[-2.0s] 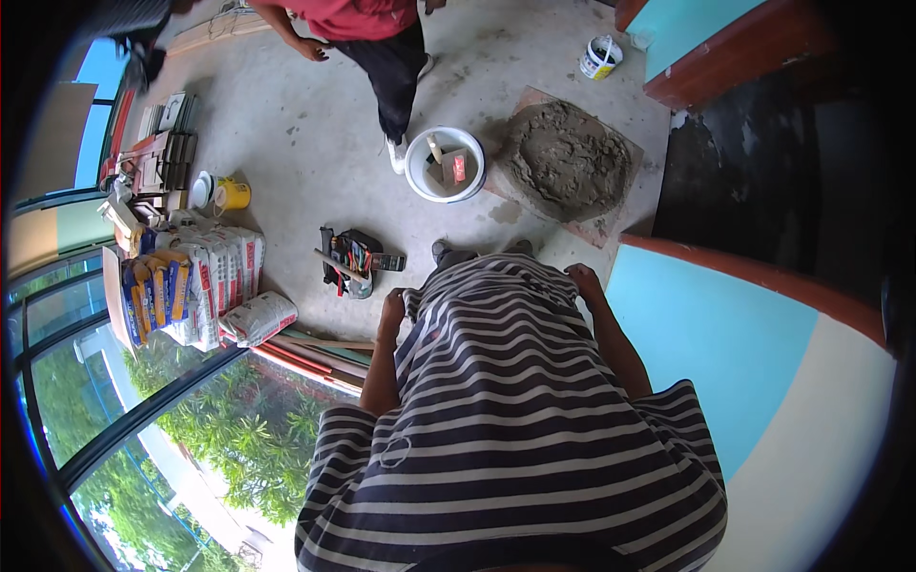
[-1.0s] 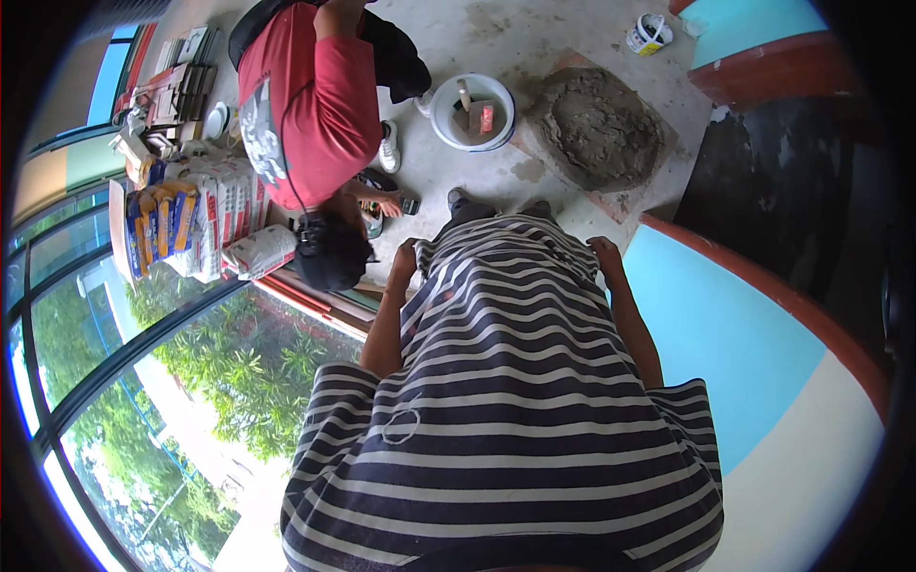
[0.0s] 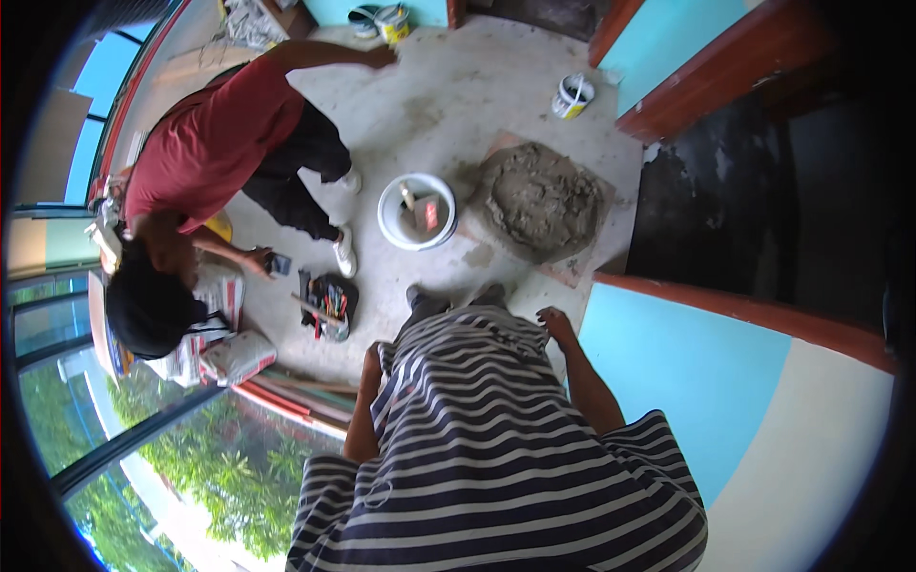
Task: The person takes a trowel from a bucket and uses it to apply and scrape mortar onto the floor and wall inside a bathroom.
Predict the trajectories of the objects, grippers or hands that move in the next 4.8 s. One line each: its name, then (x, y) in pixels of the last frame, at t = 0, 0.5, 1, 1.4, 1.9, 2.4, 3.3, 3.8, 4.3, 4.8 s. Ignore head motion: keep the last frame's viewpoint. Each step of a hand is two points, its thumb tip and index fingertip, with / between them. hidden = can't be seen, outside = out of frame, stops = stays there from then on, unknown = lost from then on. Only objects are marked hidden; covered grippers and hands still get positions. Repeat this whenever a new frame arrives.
left hand: (385, 347)/(394, 347) (384, 348)/(385, 348) (352, 344)/(362, 343) (292, 328)/(297, 323) (102, 246)/(112, 213) unknown
right hand: (541, 311)/(538, 315) (534, 313)/(531, 317) (513, 278)/(513, 281) (453, 262)/(456, 264) (414, 236)/(418, 242) (372, 156)/(375, 162) (306, 218)/(310, 223) (342, 193)/(342, 190) (389, 187)/(392, 189) (405, 205)/(404, 205)

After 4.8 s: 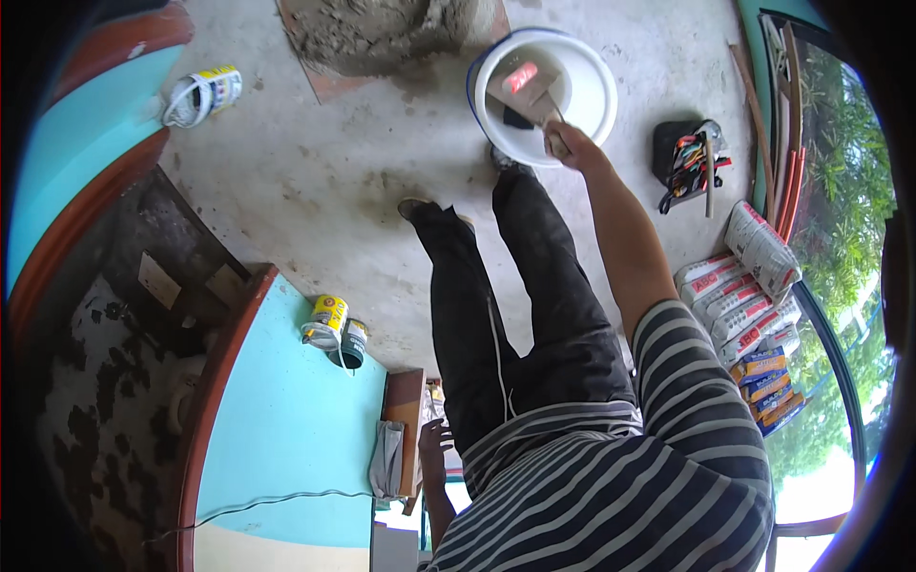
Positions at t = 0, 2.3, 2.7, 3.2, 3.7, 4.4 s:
pointed metal trowel with wooden handle: (538, 106) hidden hidden (102, 272) (114, 292) (110, 306)
left hand: (437, 429)/(441, 423) (150, 354)/(153, 347) (168, 358)/(171, 352) (168, 372)/(176, 367) (169, 366)/(174, 359) (109, 348)/(112, 347)
right hand: (545, 128)/(544, 131) (93, 241)/(90, 229) (93, 239)/(89, 225) (112, 292)/(114, 290) (126, 321)/(125, 312) (110, 317)/(110, 308)

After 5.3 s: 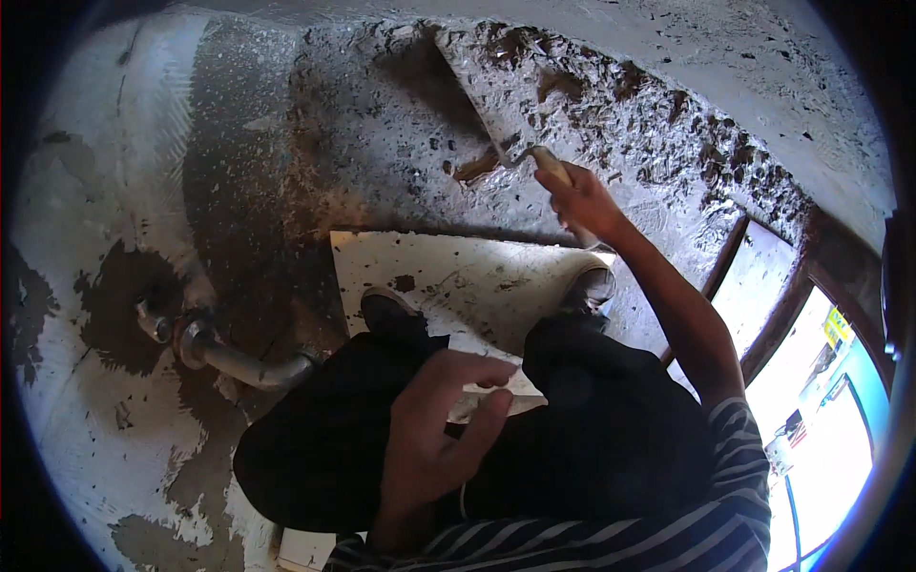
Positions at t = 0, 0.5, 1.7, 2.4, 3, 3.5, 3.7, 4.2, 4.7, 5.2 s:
pointed metal trowel with wooden handle: (505, 140) (586, 197) (620, 207) (590, 175) (732, 223) (634, 207) (621, 235) (722, 242) (701, 227) (707, 242)
left hand: (505, 394)/(506, 371) (520, 389)/(523, 369) (488, 383)/(497, 369) (505, 375)/(514, 361) (523, 385)/(532, 372) (512, 389)/(524, 377) (516, 387)/(526, 375) (515, 386)/(524, 375) (519, 382)/(526, 370) (532, 382)/(536, 368)
right hand: (540, 176)/(546, 192) (615, 246)/(625, 253) (629, 245)/(633, 255) (615, 213)/(614, 231) (729, 272)/(714, 288) (640, 248)/(634, 270) (638, 271)/(628, 288) (697, 275)/(687, 279) (668, 272)/(669, 277) (658, 281)/(659, 283)

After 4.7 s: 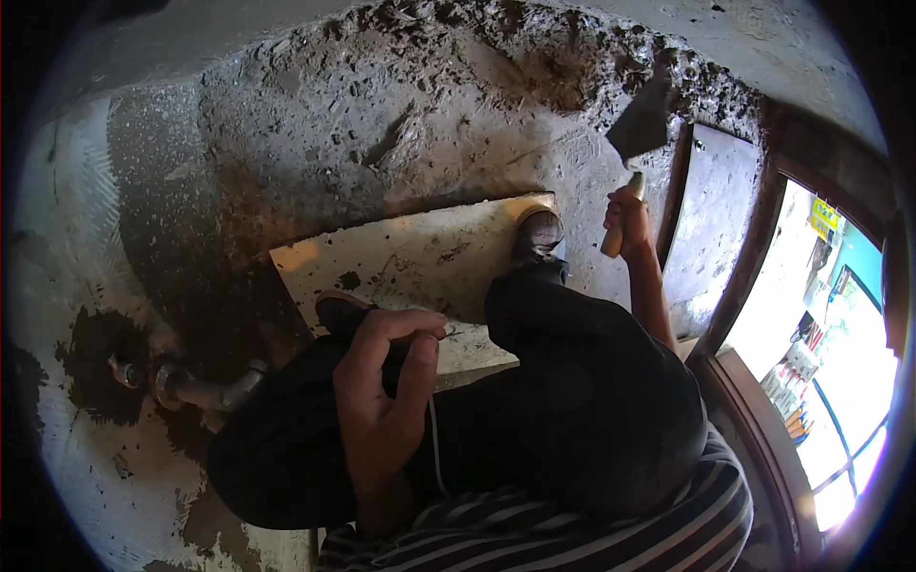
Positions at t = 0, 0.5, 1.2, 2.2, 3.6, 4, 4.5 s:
pointed metal trowel with wooden handle: (638, 140) (648, 154) (408, 209) (342, 200) (384, 172) (312, 148) (595, 118)
left hand: (427, 342)/(434, 327) (444, 339)/(446, 323) (434, 351)/(435, 334) (442, 353)/(443, 335) (400, 354)/(404, 337) (360, 349)/(363, 335) (424, 323)/(428, 308)
right hand: (616, 197)/(619, 202) (608, 209)/(611, 210) (450, 216)/(475, 206) (399, 219)/(405, 197) (436, 231)/(425, 213) (345, 176)/(342, 180) (584, 164)/(588, 153)

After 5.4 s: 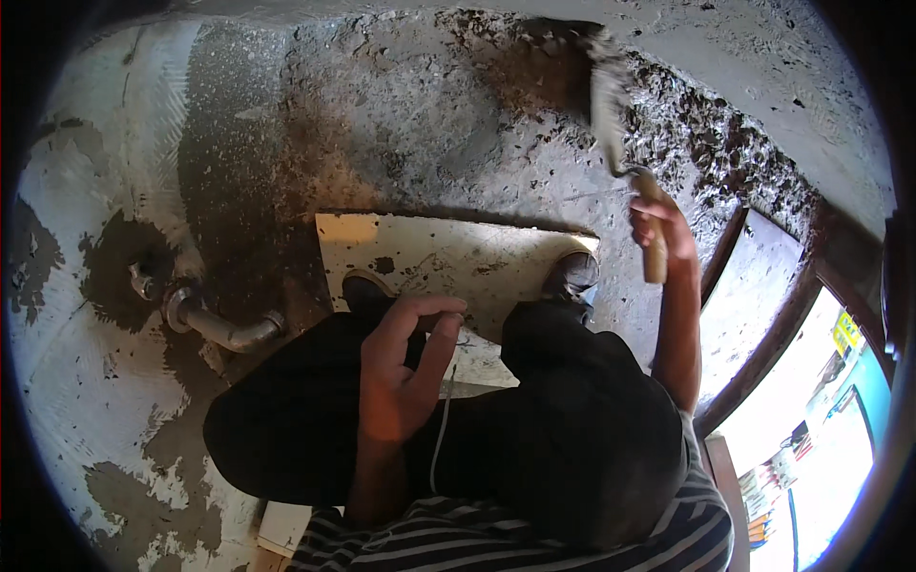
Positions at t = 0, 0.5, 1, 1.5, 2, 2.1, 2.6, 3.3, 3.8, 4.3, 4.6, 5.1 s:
pointed metal trowel with wooden handle: (617, 152) (640, 197) (584, 127) (523, 186) (645, 182) (655, 200) (458, 173) (497, 203) (654, 148) (585, 170) (587, 141) (608, 146)
left hand: (444, 321)/(453, 308) (458, 326)/(464, 312) (429, 331)/(437, 319) (449, 341)/(455, 326) (450, 335)/(459, 323) (451, 336)/(460, 325) (433, 330)/(444, 317) (452, 331)/(462, 317) (449, 341)/(462, 330) (443, 335)/(454, 323) (446, 339)/(457, 327) (442, 331)/(453, 320)
right hand: (638, 197)/(631, 183) (624, 271)/(622, 254) (615, 182)/(607, 169) (550, 249)/(545, 235) (668, 234)/(662, 210) (665, 250)/(667, 230) (502, 221)/(504, 216) (520, 254)/(528, 237) (673, 187)/(672, 190) (615, 191)/(634, 193) (622, 168)/(636, 175) (632, 178)/(643, 194)

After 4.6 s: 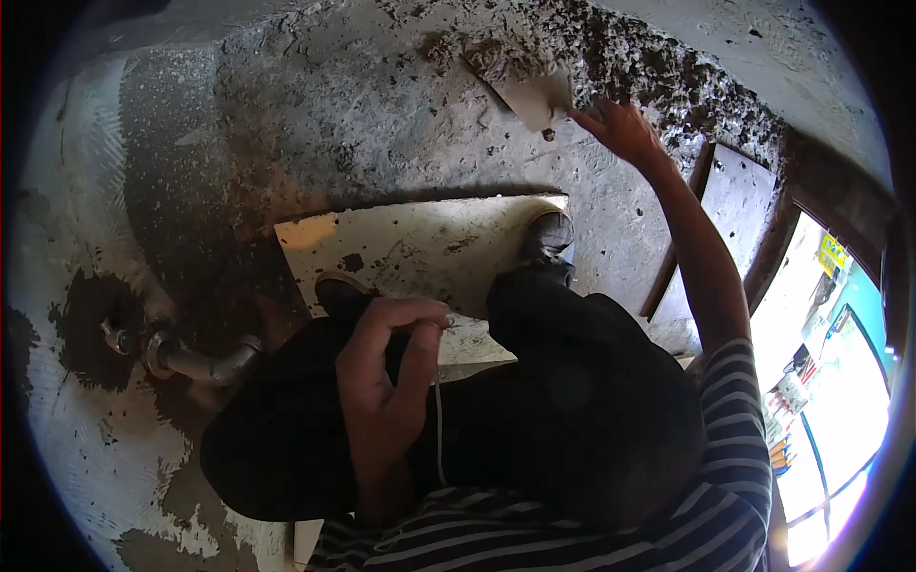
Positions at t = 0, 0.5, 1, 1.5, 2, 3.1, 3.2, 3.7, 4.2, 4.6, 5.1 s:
pointed metal trowel with wooden handle: (538, 99) (561, 101) (589, 178) (635, 141) (619, 126) (422, 178) (403, 155) (613, 132) (477, 206) (464, 160) (492, 182)
left hand: (425, 329)/(434, 314) (419, 321)/(429, 307) (433, 326)/(440, 310) (423, 343)/(434, 327) (429, 332)/(441, 317) (439, 349)/(445, 331) (422, 350)/(430, 334) (427, 354)/(431, 335) (437, 350)/(441, 331) (449, 355)/(455, 340) (436, 353)/(443, 335)
right hand: (578, 120)/(595, 125) (591, 129)/(605, 143) (619, 205)/(626, 218) (651, 172)/(643, 198) (633, 153)/(638, 167) (516, 228)/(494, 198) (469, 183)/(459, 178) (633, 164)/(625, 187) (519, 227)/(525, 214) (497, 184)/(511, 177) (531, 196)/(548, 193)

